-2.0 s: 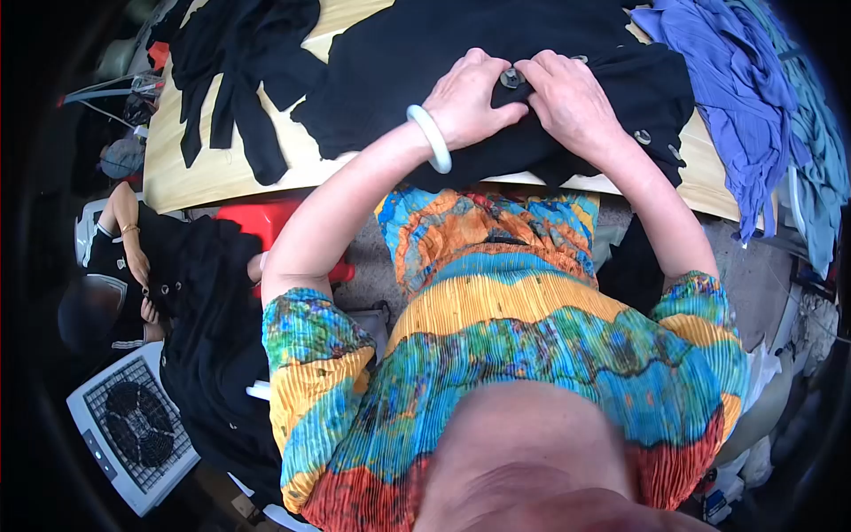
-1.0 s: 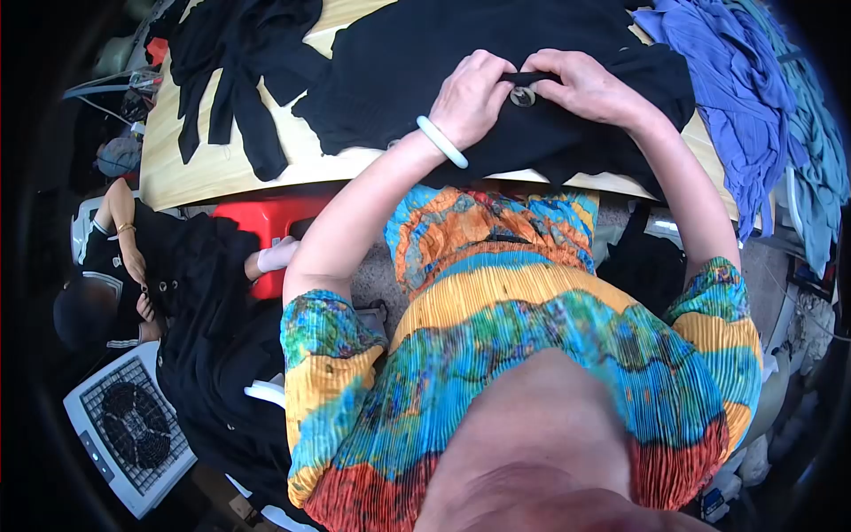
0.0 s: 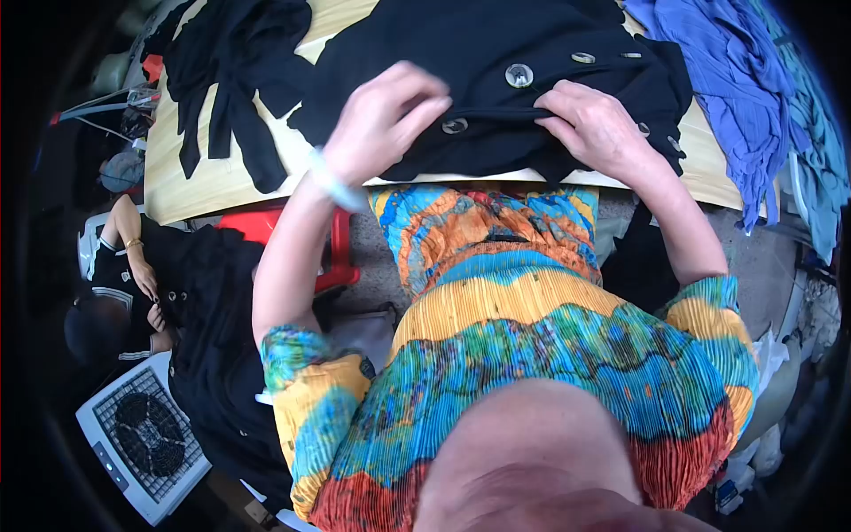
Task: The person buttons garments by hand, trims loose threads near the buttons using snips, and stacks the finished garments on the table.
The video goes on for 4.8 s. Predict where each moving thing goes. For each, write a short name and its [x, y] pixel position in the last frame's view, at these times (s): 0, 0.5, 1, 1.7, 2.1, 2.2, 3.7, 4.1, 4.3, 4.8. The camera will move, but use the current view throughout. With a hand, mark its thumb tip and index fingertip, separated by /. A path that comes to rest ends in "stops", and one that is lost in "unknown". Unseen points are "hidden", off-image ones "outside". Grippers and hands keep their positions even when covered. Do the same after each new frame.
black buttoned cardigan: [485, 66] [522, 58] [526, 54] [538, 60] [531, 58] [530, 58] [525, 91] [530, 67] stops
left hand: [442, 106]/[436, 97] [490, 76]/[496, 56] [514, 93]/[515, 66] [511, 73]/[514, 68] [497, 103]/[497, 104] [502, 139]/[499, 138] [542, 90]/[527, 64] [524, 84]/[511, 73] [526, 82]/[512, 73] [523, 79]/[518, 66]
right hand: [550, 120]/[545, 104] [546, 107]/[559, 92] [549, 95]/[550, 91] [556, 107]/[558, 104] [561, 110]/[562, 107] [559, 121]/[562, 113] [562, 119]/[551, 105] [556, 105]/[548, 92] [556, 107]/[548, 94] [550, 107]/[549, 77]

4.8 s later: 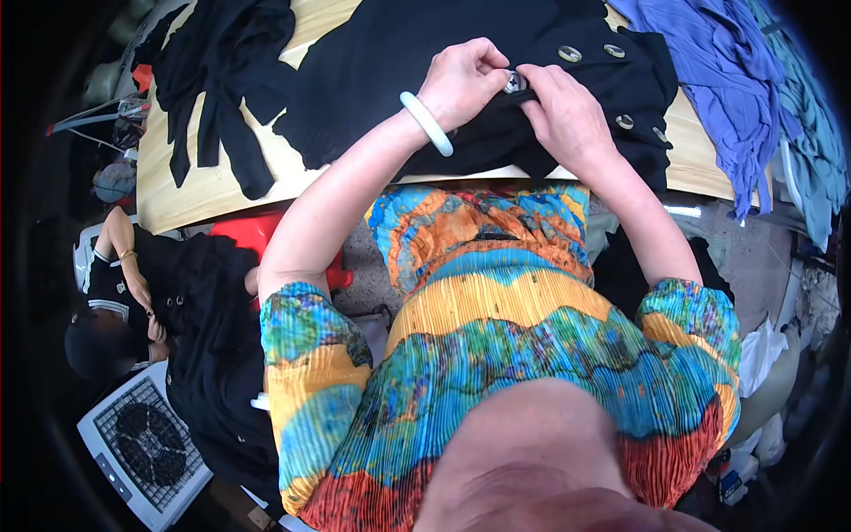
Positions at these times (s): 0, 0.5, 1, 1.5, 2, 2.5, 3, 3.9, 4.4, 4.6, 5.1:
black buttoned cardigan: [512, 60] [504, 52] [502, 47] [524, 57] [535, 80] [541, 82] [488, 55] [536, 96] [544, 91] [546, 98] [548, 83]
left hand: [503, 76]/[498, 63] [505, 91]/[508, 68] [497, 82]/[504, 66] [505, 88]/[507, 70] [577, 55]/[555, 57] [572, 53]/[562, 57] [576, 78]/[577, 57] [564, 61]/[571, 53] [572, 66]/[573, 51] [565, 80]/[564, 54] [614, 44]/[578, 31]
right hand: [530, 102]/[528, 72] [527, 97]/[530, 79] [538, 87]/[526, 75] [565, 97]/[573, 81] [600, 87]/[590, 71] [593, 80]/[593, 58] [591, 81]/[593, 66] [595, 74]/[588, 62] [584, 69]/[592, 75] [605, 84]/[613, 77] [641, 83]/[639, 76]

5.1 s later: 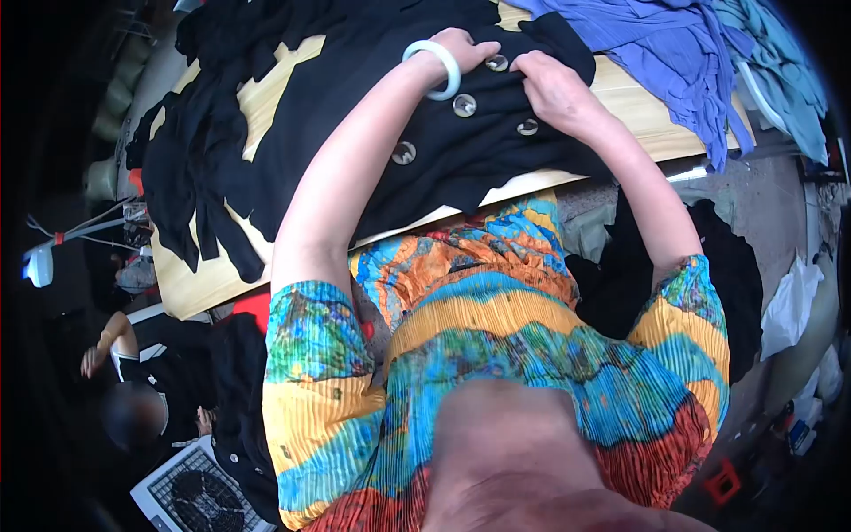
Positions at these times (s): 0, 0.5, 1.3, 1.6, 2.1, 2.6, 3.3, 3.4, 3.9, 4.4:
black buttoned cardigan: [445, 117] [438, 117] [458, 132] [459, 133] [459, 124] [438, 132] [371, 132] [369, 133] [442, 102] [663, 83]
left hand: [498, 48]/[468, 50] [496, 59]/[478, 56] [499, 68]/[487, 52] [491, 67]/[489, 47] [486, 62]/[488, 39] [485, 72]/[477, 43] [273, 234]/[279, 221] [267, 236]/[272, 222] [258, 264]/[262, 222] [437, 177]/[452, 155]
right hand: [528, 77]/[524, 72] [520, 75]/[514, 63] [516, 72]/[513, 67] [511, 73]/[513, 62] [516, 68]/[507, 59] [500, 62]/[501, 57] [372, 171]/[353, 147] [364, 190]/[339, 161] [362, 190]/[321, 163] unknown

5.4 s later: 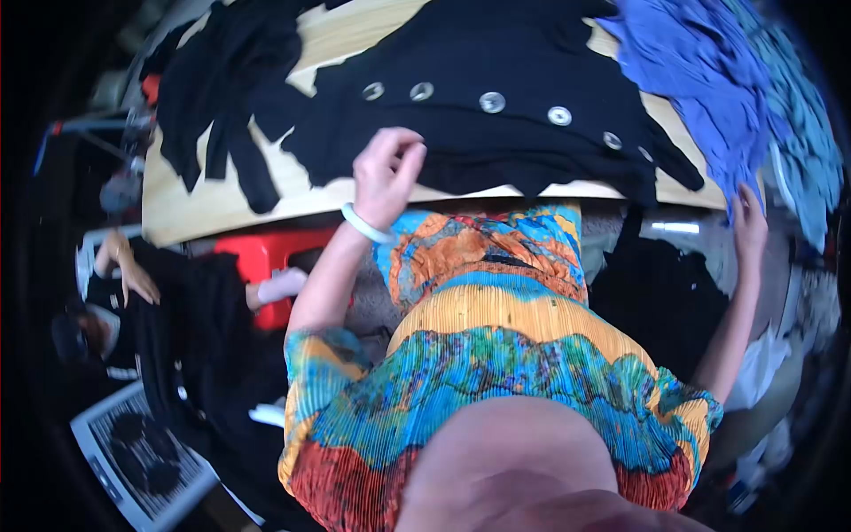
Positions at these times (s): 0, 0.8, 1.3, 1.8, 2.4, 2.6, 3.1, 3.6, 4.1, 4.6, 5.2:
black buttoned cardigan: [485, 93] [458, 79] [457, 78] [475, 82] [494, 88] [497, 79] [507, 86] [489, 85] [482, 88] [492, 85] [508, 86]
left hand: [417, 146]/[415, 141] outside outside/[341, 6] [371, 74]/[379, 85] [393, 64]/[377, 87] [389, 75]/[377, 94] [395, 116]/[394, 110] [395, 121]/[390, 118] [395, 127]/[391, 116] [389, 137]/[384, 109] [390, 127]/[394, 100]
right hand: [734, 205]/[739, 192] [563, 24]/[551, 4] [343, 94]/[345, 77] [394, 158]/[394, 144] [402, 79]/[411, 65] [399, 90]/[408, 72] [401, 113]/[410, 96] [404, 111]/[408, 102] [405, 116]/[412, 109] [399, 116]/[401, 110] [424, 144]/[421, 120]

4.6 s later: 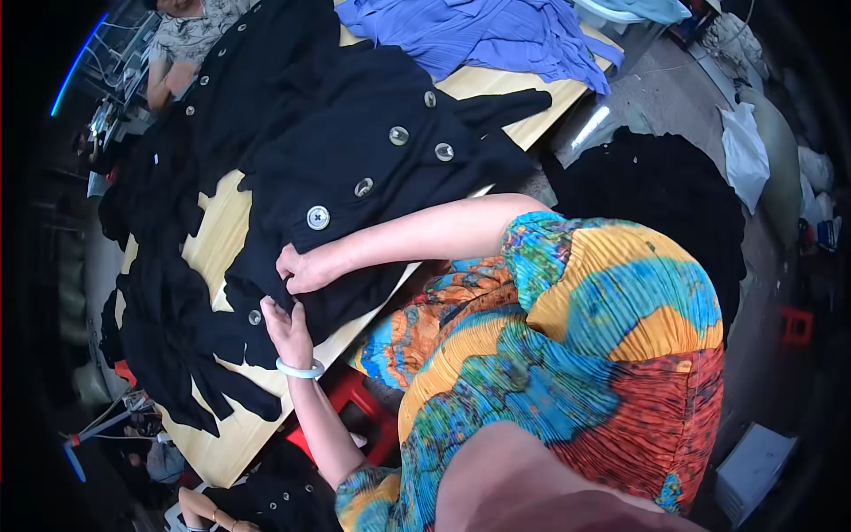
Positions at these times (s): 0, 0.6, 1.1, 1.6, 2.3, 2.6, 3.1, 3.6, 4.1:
black buttoned cardigan: [339, 193] [347, 185] [348, 216] [348, 216] [348, 216] [348, 216] [346, 214] [344, 224] [341, 232]
metal thread snips: hidden hidden hidden hidden [579, 69] [457, 135] [367, 212] [338, 232] [335, 231]
left hand: [299, 306]/[279, 292] [293, 300]/[280, 280] [284, 315]/[267, 308] [345, 258]/[310, 253] [324, 267]/[320, 260] [326, 289]/[322, 287] [336, 253]/[314, 255] [344, 272]/[324, 272] [347, 269]/[333, 261]
right hand: [290, 290]/[290, 282] [309, 306]/[296, 290] [598, 52]/[605, 47] [593, 52]/[600, 53] [583, 66]/[567, 57] [460, 135]/[446, 136] [380, 219]/[369, 223] [341, 251]/[340, 243] [338, 254]/[350, 247]

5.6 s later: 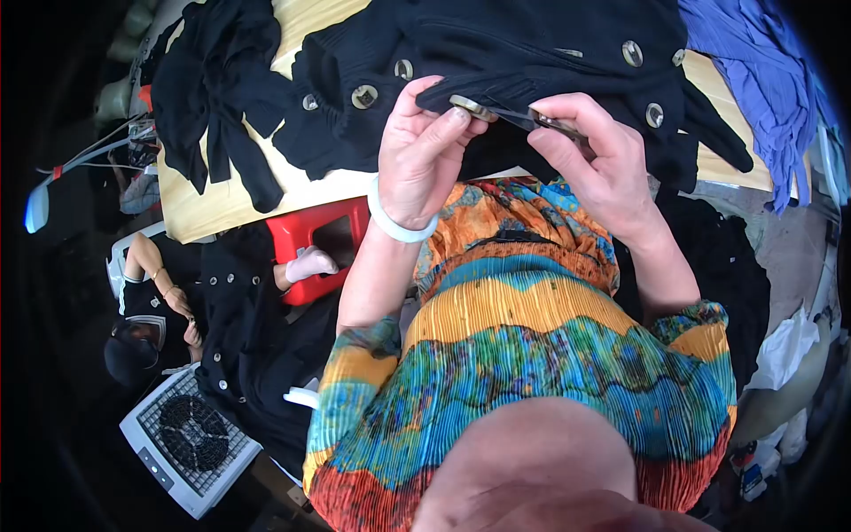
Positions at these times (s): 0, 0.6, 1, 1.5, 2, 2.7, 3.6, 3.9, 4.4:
metal thread snips: [539, 121] [535, 118] [534, 117] [531, 117] [534, 118] [730, 73] [698, 68] [688, 114] [579, 64]
left hand: [453, 112]/[438, 71] [457, 113]/[442, 74] [460, 114]/[450, 80] [454, 111]/[443, 78] [460, 117]/[457, 86] [451, 112]/[447, 72] [448, 124]/[448, 97] [454, 124]/[462, 96] [456, 127]/[465, 100]
right hand: [531, 140]/[538, 114] [526, 136]/[536, 115] [526, 135]/[535, 111] [524, 131]/[532, 114] [522, 118]/[521, 83] [708, 64]/[704, 48] [660, 71]/[651, 62] [661, 113]/[653, 97] [550, 88]/[544, 83]

